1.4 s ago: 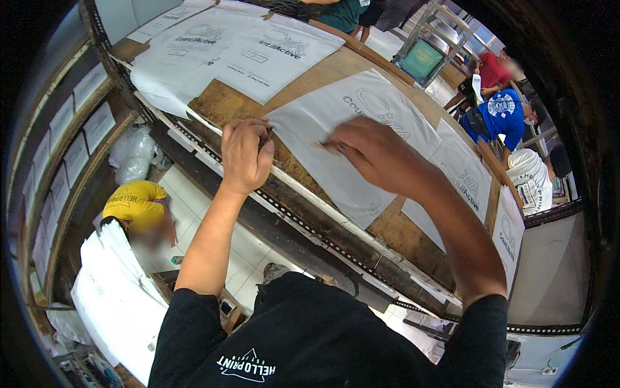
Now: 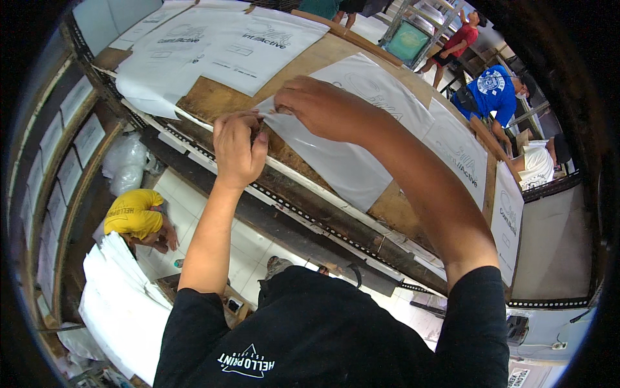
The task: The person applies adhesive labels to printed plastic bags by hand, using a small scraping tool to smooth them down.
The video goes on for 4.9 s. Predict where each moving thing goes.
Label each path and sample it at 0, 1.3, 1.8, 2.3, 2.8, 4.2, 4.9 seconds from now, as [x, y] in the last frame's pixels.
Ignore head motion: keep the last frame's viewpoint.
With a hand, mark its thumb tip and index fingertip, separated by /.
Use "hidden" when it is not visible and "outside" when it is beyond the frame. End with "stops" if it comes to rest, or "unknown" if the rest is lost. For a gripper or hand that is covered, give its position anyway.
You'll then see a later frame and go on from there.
small ink-stained beige rag: [281, 110] [313, 111] [268, 114] [361, 198] [345, 128] [270, 104] [374, 183]
right hand: [292, 111]/[283, 108] [322, 111]/[314, 106] [292, 113]/[282, 113] [384, 206]/[369, 198] [358, 123]/[342, 111] [284, 100]/[275, 100] [388, 204]/[375, 196]

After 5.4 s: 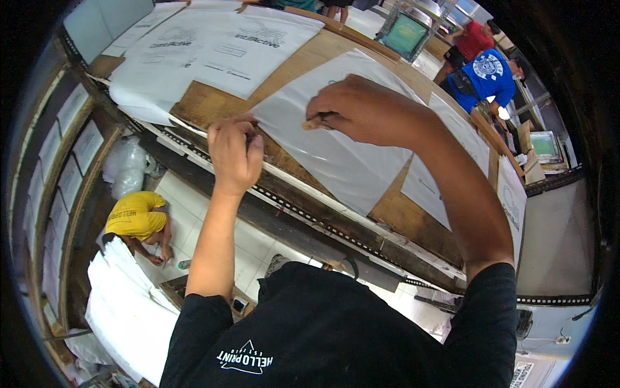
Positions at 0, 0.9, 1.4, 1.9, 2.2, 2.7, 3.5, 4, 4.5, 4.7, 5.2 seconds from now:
small ink-stained beige rag: [313, 123] [347, 189] [354, 160] [258, 109] hidden hidden hidden hidden [285, 153] [282, 143] [274, 120]
left hand: [256, 138]/[248, 131] [254, 138]/[245, 131] [252, 139]/[244, 131] [262, 139]/[247, 124] [260, 139]/[246, 123] [253, 136]/[239, 122] [255, 137]/[246, 126] stops
right hand: [324, 121]/[316, 118] [368, 188]/[355, 188] [367, 159]/[358, 158] [271, 103]/[262, 101] [303, 132]/[291, 134] [389, 203]/[376, 201] [277, 109]/[268, 111] [387, 203]/[376, 201] [306, 151]/[301, 153] [338, 176]/[328, 176] [389, 212]/[377, 212]

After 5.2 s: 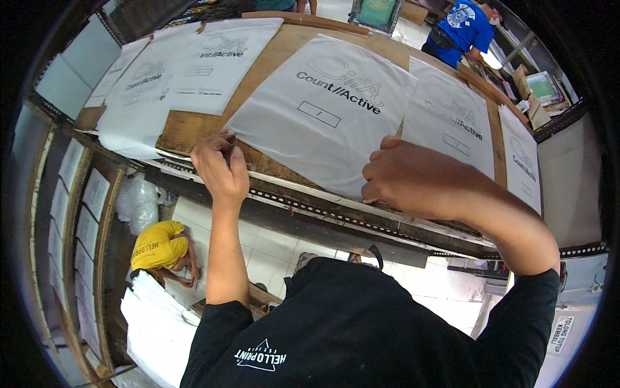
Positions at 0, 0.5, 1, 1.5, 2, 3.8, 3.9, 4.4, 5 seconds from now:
small ink-stained beige rag: [252, 127] [241, 108] [326, 150] [439, 220] [462, 244] [401, 254] [403, 253] [444, 264] [431, 271]
white printed plastic bag: [326, 109] [326, 109] [326, 109] [326, 109] [317, 110] [147, 84] stops
left hand: [235, 149]/[226, 142] [238, 148]/[229, 143] [236, 150]/[228, 145] [235, 149]/[220, 139] [274, 91]/[256, 76] [98, 90]/[92, 90] [78, 113]/[74, 112] [70, 209]/[89, 220] [324, 309]/[325, 312]
right hand: [386, 191]/[375, 194] [252, 101]/[245, 105] [351, 147]/[343, 153] [449, 226]/[438, 211] [474, 254]/[473, 241] [411, 256]/[411, 247] [412, 258]/[412, 246] [456, 265]/[451, 251] [442, 269]/[432, 259]

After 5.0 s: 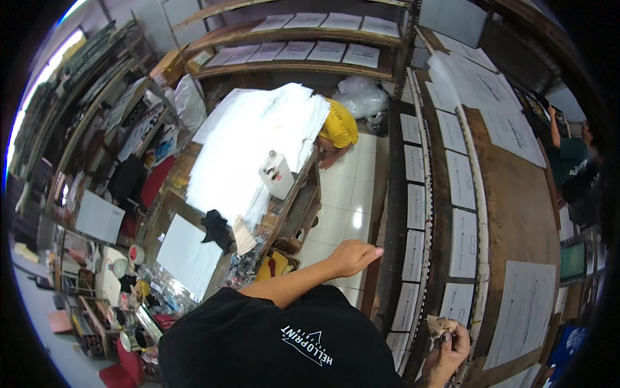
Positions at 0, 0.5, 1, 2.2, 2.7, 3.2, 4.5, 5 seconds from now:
small ink-stained beige rag: [441, 327] [407, 269] [400, 272] [440, 387] [460, 358] [488, 331] [505, 208] [506, 280]
white printed plastic bag: [521, 310] [521, 310] [521, 310] [521, 310] [522, 292] [527, 255] [525, 251] [525, 251]
left hand: [379, 252]/[365, 258] [297, 198]/[293, 210] [342, 187]/[333, 199] [490, 317]/[518, 289] [501, 281]/[524, 268] [509, 239]/[534, 222] [480, 234]/[502, 207] [476, 228]/[499, 203]
right hand: [447, 334]/[451, 324] [413, 271]/[415, 264] [403, 279]/[408, 272] outside [457, 368]/[464, 365] [488, 342]/[494, 339] [510, 219]/[507, 214] [505, 297]/[503, 283]

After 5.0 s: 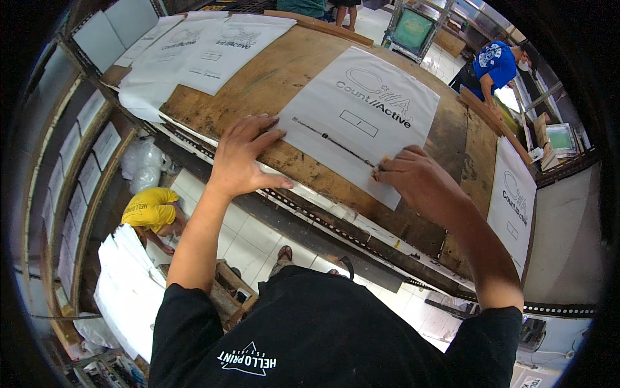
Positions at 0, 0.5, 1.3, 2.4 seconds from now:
small ink-stained beige rag: [377, 172] [347, 120] [350, 151] [351, 106]
right hand: [396, 184]/[377, 178] [360, 129]/[348, 120] [371, 161]/[353, 159] [354, 103]/[348, 98]

